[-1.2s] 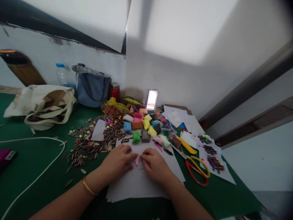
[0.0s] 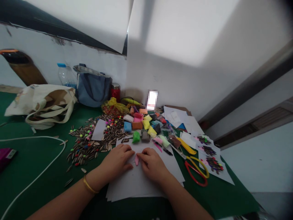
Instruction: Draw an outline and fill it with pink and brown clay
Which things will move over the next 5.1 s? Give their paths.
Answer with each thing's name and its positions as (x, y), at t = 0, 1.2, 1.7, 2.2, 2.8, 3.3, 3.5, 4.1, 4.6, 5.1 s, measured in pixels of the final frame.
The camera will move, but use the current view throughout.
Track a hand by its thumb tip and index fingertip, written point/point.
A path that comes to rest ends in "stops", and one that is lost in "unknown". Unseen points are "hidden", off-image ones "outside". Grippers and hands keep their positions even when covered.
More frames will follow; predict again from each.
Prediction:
right hand: (143, 161)/(136, 155) (143, 163)/(135, 158) (145, 162)/(136, 156) (146, 165)/(137, 159) (145, 164)/(136, 158) (145, 165)/(136, 160) (145, 165)/(136, 161) stops

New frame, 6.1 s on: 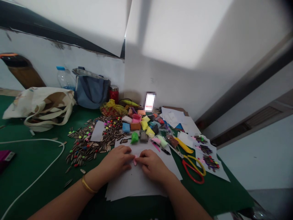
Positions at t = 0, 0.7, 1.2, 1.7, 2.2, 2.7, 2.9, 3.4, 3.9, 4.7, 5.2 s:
small white paper with drawn outline: (136, 161) (136, 161) (137, 160) (139, 155) (138, 151) (138, 150) (138, 151) (137, 152) (137, 151) (138, 149) (140, 148)
flattened pink clay piece: (135, 161) (135, 161) (136, 160) (132, 160) (132, 157) (132, 153) (131, 155) (130, 154) (129, 153) (131, 151) (132, 150)
left hand: (128, 167)/(134, 160) (129, 163)/(134, 157) (127, 159)/(131, 147) (127, 146)/(128, 147) (134, 151)/(130, 157) (135, 152)/(133, 152) (134, 151)/(128, 159) (133, 150)/(134, 148) (133, 149)/(134, 148) (133, 149)/(135, 150) (136, 155)/(134, 149)
right hand: (143, 165)/(134, 161) (145, 162)/(136, 154) (147, 156)/(143, 144) (148, 150)/(150, 136) (147, 148)/(144, 146) (148, 148)/(145, 146) (147, 149)/(144, 147) (144, 154)/(141, 153) (145, 153)/(142, 152) (146, 150)/(143, 148) (149, 148)/(146, 145)

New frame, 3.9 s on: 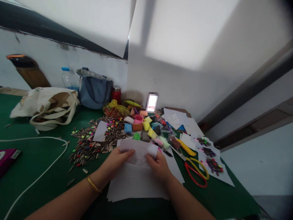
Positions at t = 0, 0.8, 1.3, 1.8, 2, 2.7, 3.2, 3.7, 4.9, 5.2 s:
flattened pink clay piece: (131, 154) (133, 152) (134, 151) (134, 150) (134, 149) (134, 149) (134, 148) (134, 148) (131, 151) (132, 149)
left hand: (135, 150)/(136, 149) (135, 150)/(137, 151) (138, 156)/(136, 150) (138, 157)/(135, 148) (137, 154)/(134, 147) (135, 151)/(132, 155) (133, 150)/(127, 156) (134, 150)/(131, 154) (134, 153)/(133, 153) (135, 152)/(134, 150)
right hand: (147, 154)/(144, 153) (148, 152)/(145, 149) (151, 149)/(148, 146) stops

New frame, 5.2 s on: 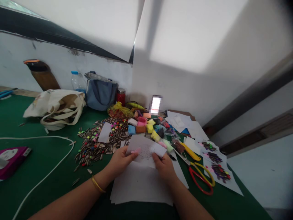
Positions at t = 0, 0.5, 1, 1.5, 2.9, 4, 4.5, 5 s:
left hand: (139, 153)/(138, 152) (139, 154)/(138, 151) (139, 154)/(139, 148) (139, 153)/(138, 148) (135, 151)/(136, 147) (136, 151)/(137, 150) (136, 152)/(131, 149) (135, 153)/(131, 148)

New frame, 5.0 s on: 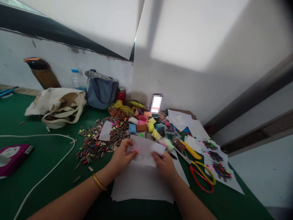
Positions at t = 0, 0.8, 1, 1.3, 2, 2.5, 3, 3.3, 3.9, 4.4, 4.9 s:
left hand: (136, 151)/(132, 147) (135, 148)/(132, 145) (137, 149)/(131, 146) (134, 148)/(132, 145) (132, 147)/(130, 144) (137, 151)/(140, 148) (138, 152)/(140, 150) (137, 152)/(140, 151) (134, 149)/(131, 148) (134, 149)/(134, 145) (135, 149)/(137, 149)

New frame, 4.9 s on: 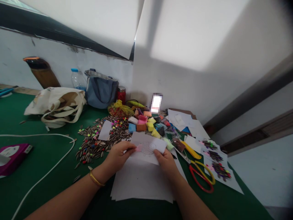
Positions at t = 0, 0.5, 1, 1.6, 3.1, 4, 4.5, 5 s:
small white paper with drawn outline: (147, 148) (147, 148) (147, 148) (144, 157) (143, 158) stops
flattened pink clay piece: (139, 148) (140, 148) (139, 148) (138, 158) stops
pink clay sculpting tool: hidden hidden hidden (161, 147) (162, 144) (145, 151) (145, 155) (142, 157)
left hand: (135, 149)/(137, 148) (136, 150)/(137, 149) (137, 151)/(138, 148) (135, 156)/(139, 155) (133, 171)/(138, 159) (133, 172)/(138, 156) stops
right hand: (155, 149)/(152, 147) (154, 150)/(151, 148) (155, 149)/(152, 148) (152, 156)/(154, 159) (166, 151)/(165, 151) (146, 155)/(145, 153) (147, 158)/(141, 154) (144, 160)/(140, 157)

